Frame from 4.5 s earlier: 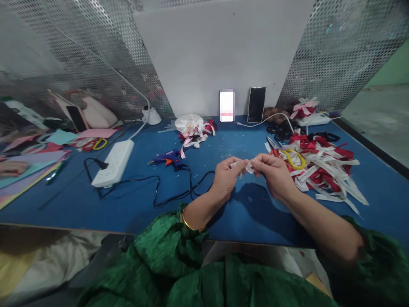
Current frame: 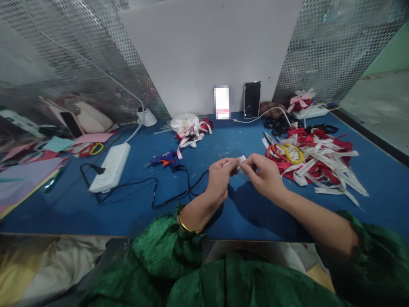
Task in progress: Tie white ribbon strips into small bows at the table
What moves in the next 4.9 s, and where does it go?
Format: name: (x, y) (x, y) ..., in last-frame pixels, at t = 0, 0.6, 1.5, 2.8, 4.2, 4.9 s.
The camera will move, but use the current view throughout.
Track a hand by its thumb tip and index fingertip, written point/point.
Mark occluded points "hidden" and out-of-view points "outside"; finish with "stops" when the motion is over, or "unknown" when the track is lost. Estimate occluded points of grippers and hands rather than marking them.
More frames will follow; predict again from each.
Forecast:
small white ribbon bow: (241, 161) (246, 166) (244, 162) (245, 163) (243, 161) (241, 171)
right hand: (243, 166)/(248, 172) (248, 158)/(248, 165) (246, 160)/(246, 162) (247, 159)/(248, 162) (242, 161)/(244, 164) (236, 175)/(242, 176)

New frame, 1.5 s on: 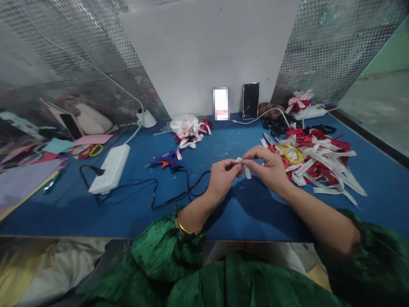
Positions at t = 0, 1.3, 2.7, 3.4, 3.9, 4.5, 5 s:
small white ribbon bow: (242, 163) (244, 164) (241, 162) (240, 172) (241, 171) (239, 161) (240, 163)
left hand: (244, 165)/(245, 168) (246, 162)/(243, 167) (239, 161)/(240, 163) (240, 164)/(239, 171) (241, 161)/(240, 168) (238, 158)/(238, 164) (242, 161)/(241, 167)
right hand: (245, 161)/(245, 163) (246, 160)/(247, 163) (240, 162)/(243, 165) (235, 175)/(241, 177) (237, 172)/(242, 174) (244, 157)/(246, 162) (244, 163)/(249, 170)

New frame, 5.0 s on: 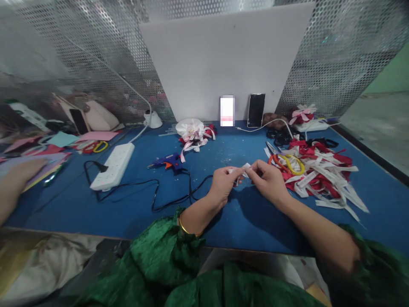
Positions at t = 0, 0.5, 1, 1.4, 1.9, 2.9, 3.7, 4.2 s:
left hand: (246, 168)/(245, 174) (243, 170)/(242, 170) (246, 169)/(244, 172) (245, 171)/(242, 173) (246, 174)/(242, 176) (245, 168)/(242, 173) (250, 169)/(250, 173) (251, 173)/(250, 180)
right hand: (248, 171)/(253, 177) (245, 176)/(251, 183) (246, 177)/(250, 183) (242, 183)/(245, 190) (239, 188)/(239, 192) (249, 166)/(254, 175) (253, 162)/(257, 171) (248, 169)/(248, 174)

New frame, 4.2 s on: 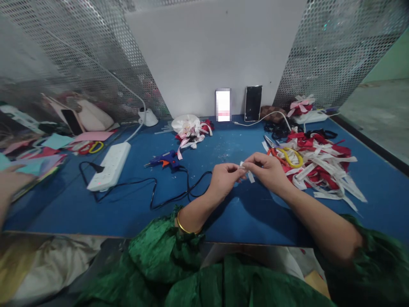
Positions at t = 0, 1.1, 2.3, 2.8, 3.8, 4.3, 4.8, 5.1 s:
small white ribbon bow: (245, 168) (245, 162) (241, 164) (242, 163) (250, 178) (242, 165) (242, 168) (247, 168)
left hand: (248, 168)/(247, 175) (241, 161)/(241, 164) (235, 158)/(236, 160) (241, 160)/(240, 167) (255, 175)/(249, 180) (244, 163)/(242, 169) (245, 165)/(242, 173) (249, 166)/(247, 174)
right hand: (245, 164)/(245, 169) (247, 161)/(247, 164) (246, 161)/(246, 166) (248, 157)/(248, 165) (252, 156)/(256, 162) (243, 162)/(250, 173) (246, 160)/(253, 171) (245, 160)/(247, 166)

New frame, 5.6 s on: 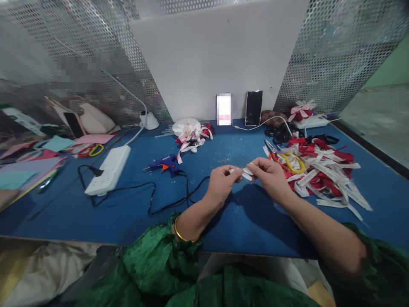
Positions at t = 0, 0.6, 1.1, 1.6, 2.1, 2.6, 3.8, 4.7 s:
small white ribbon bow: (245, 172) (244, 168) (245, 170) (242, 173) (242, 169) (243, 171) (241, 170) (243, 164)
left hand: (244, 170)/(244, 174) (237, 160)/(242, 174) (240, 168)/(242, 171) (239, 166)/(239, 171) (240, 164)/(238, 168) (244, 167)/(242, 172) (243, 168)/(240, 174) (236, 161)/(238, 166)
right hand: (247, 166)/(250, 174) (248, 165)/(250, 172) (244, 169)/(246, 173) (242, 173)/(246, 178) (251, 163)/(250, 168) (247, 167)/(250, 176) (246, 172)/(251, 179) (253, 161)/(253, 167)

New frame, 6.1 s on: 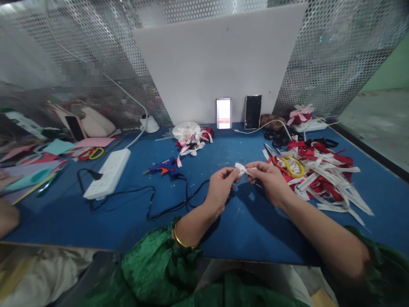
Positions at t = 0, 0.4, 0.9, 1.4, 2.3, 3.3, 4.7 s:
right hand: (246, 170)/(247, 169) (245, 175)/(245, 169) (242, 173)/(242, 180) (240, 181)/(249, 191) (238, 181)/(241, 186) (239, 176)/(242, 185) (241, 176)/(243, 181)

